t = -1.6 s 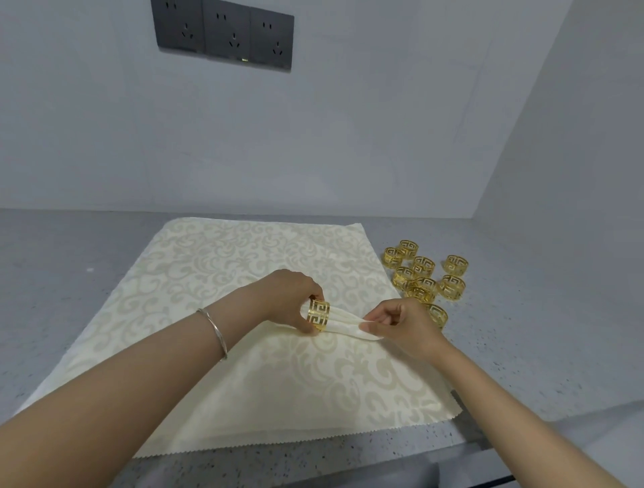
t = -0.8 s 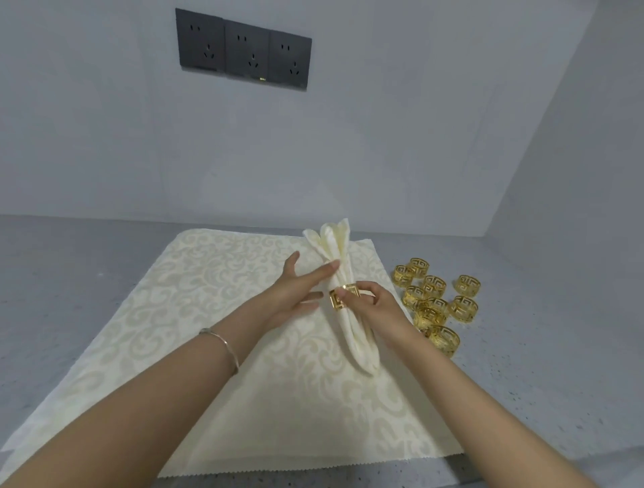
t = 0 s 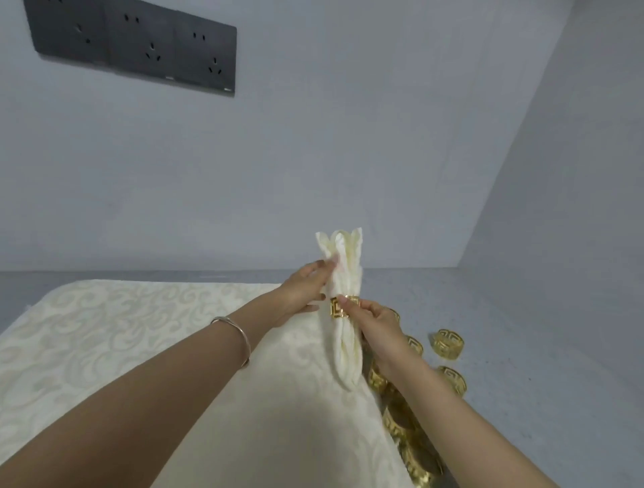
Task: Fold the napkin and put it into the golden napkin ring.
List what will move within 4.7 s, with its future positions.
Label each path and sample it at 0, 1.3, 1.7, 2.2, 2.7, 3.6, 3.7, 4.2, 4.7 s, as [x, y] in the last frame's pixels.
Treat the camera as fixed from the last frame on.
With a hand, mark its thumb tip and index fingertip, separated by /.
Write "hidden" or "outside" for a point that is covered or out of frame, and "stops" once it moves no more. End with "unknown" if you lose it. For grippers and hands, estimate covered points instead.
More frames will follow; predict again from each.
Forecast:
cream patterned napkin: [346, 305] [348, 266] [348, 274] stops
golden napkin ring: [344, 307] [352, 277] stops
cream patterned napkin: [186, 372] [186, 372] [186, 372] [186, 372] [203, 373] [210, 447] [218, 424] [224, 404] [214, 402]
left hand: [338, 253]/[333, 267] [308, 360]/[302, 321] outside/[213, 428] outside outside outside [7, 429]/outside [55, 349]/[62, 357] [56, 344]/[67, 349]
right hand: [337, 295]/[341, 302] [341, 290]/[338, 286] outside/[270, 445] outside outside [292, 465]/[346, 481] [291, 405]/[333, 404] [286, 340]/[296, 350] [287, 334]/[299, 338]

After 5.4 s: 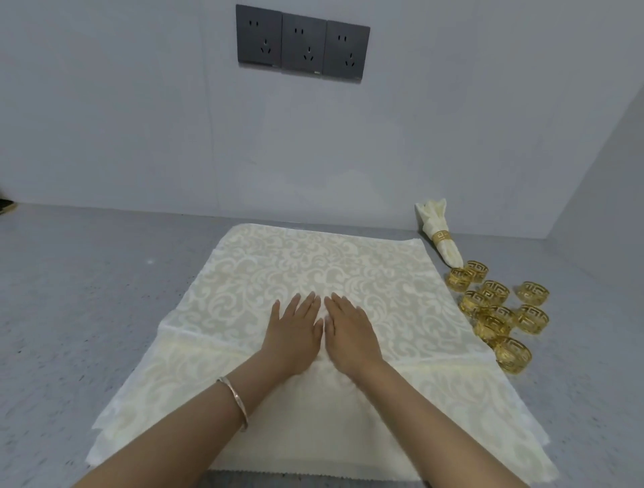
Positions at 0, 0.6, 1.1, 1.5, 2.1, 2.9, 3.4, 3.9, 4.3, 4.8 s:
cream patterned napkin: [327, 307] [331, 315] [319, 315] [319, 315] [312, 311] [321, 316] [326, 316] stops
left hand: [318, 317]/[317, 290] [275, 314]/[267, 287] [254, 308]/[247, 282] [256, 310]/[249, 282] [254, 305]/[235, 273] [252, 322]/[250, 293] [263, 317]/[255, 289] [269, 316]/[257, 289] [268, 315]/[257, 288] [293, 316]/[275, 286]
right hand: [331, 314]/[327, 292] [400, 322]/[404, 300] [391, 311]/[398, 295] [276, 276]/[291, 261] [233, 260]/[238, 258] [327, 328]/[307, 323] [337, 340]/[313, 335] [290, 298]/[273, 281] [301, 291]/[298, 274] [365, 265]/[372, 249]

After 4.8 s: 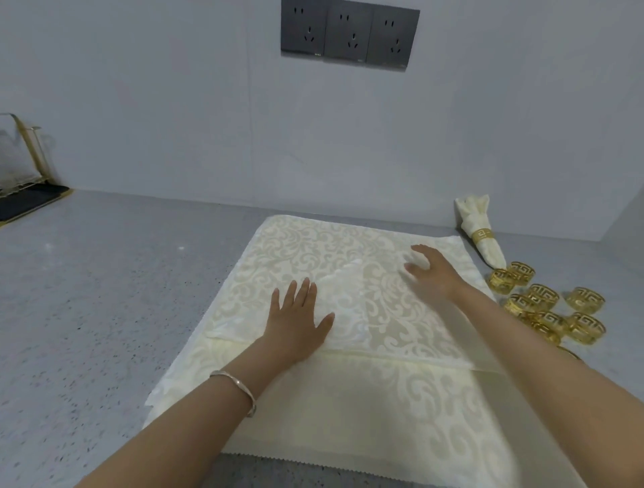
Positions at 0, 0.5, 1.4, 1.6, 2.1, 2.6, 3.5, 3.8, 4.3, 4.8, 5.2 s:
left hand: [329, 310]/[311, 278] [371, 311]/[350, 279] [367, 306]/[360, 282] [368, 309]/[363, 283] [374, 315]/[371, 288] [373, 315]/[369, 288] [367, 334]/[360, 304] [367, 335]/[360, 305] [376, 335]/[372, 308] [376, 347]/[379, 345] [384, 347]/[371, 347]
right hand: [403, 261]/[410, 245] [429, 282]/[447, 264] [403, 325]/[390, 319] [393, 344]/[380, 330] [392, 339]/[375, 329] [406, 308]/[403, 287] [405, 358]/[397, 343] [404, 352]/[395, 344] [400, 354]/[393, 356] [474, 367]/[443, 344] [463, 257]/[461, 253]

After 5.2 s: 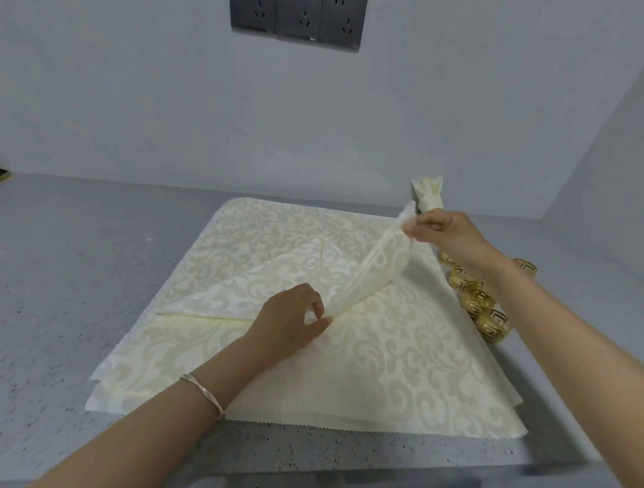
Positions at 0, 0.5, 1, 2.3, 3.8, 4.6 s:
cream patterned napkin: [322, 279] [313, 276] [317, 275] [312, 279] [336, 284] [347, 292]
left hand: [333, 316]/[321, 316] [329, 302]/[316, 309] [328, 302]/[333, 274] [312, 263]/[326, 267] [296, 286]/[291, 281] [352, 312]/[326, 275]
right hand: [406, 230]/[405, 226] [333, 244]/[335, 240] [356, 241]/[346, 240] [313, 323]/[308, 321] [368, 256]/[368, 249] [377, 265]/[377, 256]

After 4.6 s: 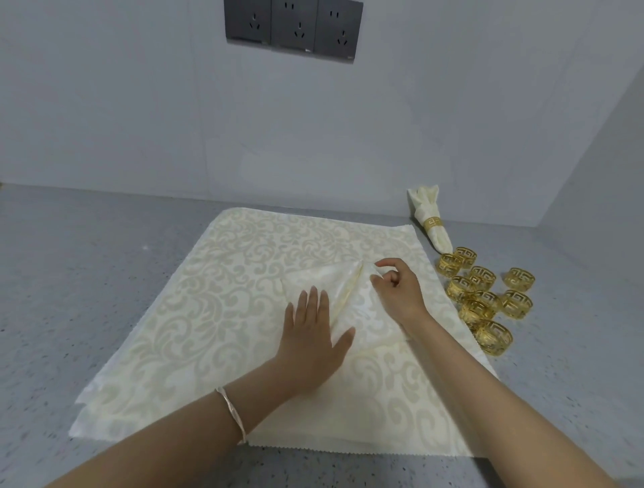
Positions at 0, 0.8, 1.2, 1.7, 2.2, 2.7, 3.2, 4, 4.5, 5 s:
cream patterned napkin: [344, 304] [341, 305] [341, 303] [335, 302] [329, 299] [330, 300] [358, 327] [363, 333] [360, 333] [354, 333]
left hand: [349, 325]/[322, 287] [334, 324]/[333, 287] [331, 325]/[346, 294] [323, 322]/[338, 292] [324, 318]/[337, 292] [306, 265]/[304, 267] [333, 321]/[313, 272] [349, 319]/[360, 293] [343, 363]/[353, 319] [327, 368]/[354, 317]
right hand: [374, 276]/[374, 267] [353, 295]/[343, 275] [358, 282]/[351, 261] [383, 309]/[379, 307] [365, 295]/[374, 305] [361, 297]/[377, 301] [365, 291]/[385, 284] [395, 349]/[380, 325] [379, 378]/[376, 345] [375, 371]/[391, 360]

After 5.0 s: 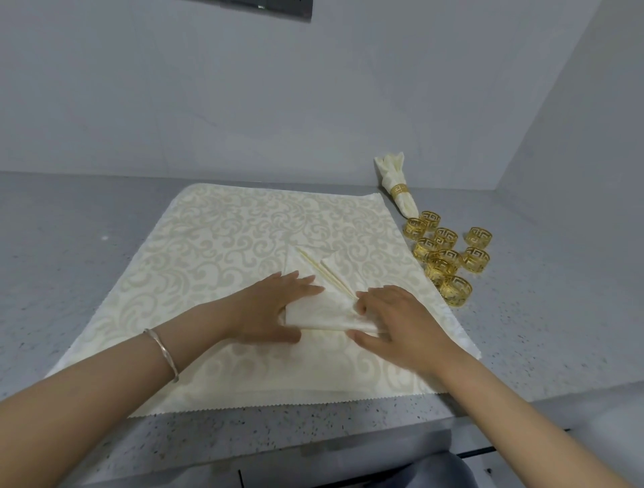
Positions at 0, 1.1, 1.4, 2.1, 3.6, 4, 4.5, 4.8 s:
cream patterned napkin: [327, 297] [326, 284] [326, 289] [325, 262] [330, 275] [341, 279] [344, 287] [350, 279]
left hand: [302, 332]/[326, 283] [314, 272]/[312, 257] [312, 274]/[329, 264] [305, 239]/[315, 221] [308, 276]/[289, 275] [326, 254]/[311, 248] [343, 294]/[356, 263] [353, 297]/[358, 263]
right hand: [348, 329]/[363, 318] [352, 299]/[340, 282] [352, 297]/[335, 274] [352, 274]/[346, 282] [352, 300]/[351, 304] [357, 293]/[366, 294] [351, 295]/[375, 286] [359, 276]/[363, 284]

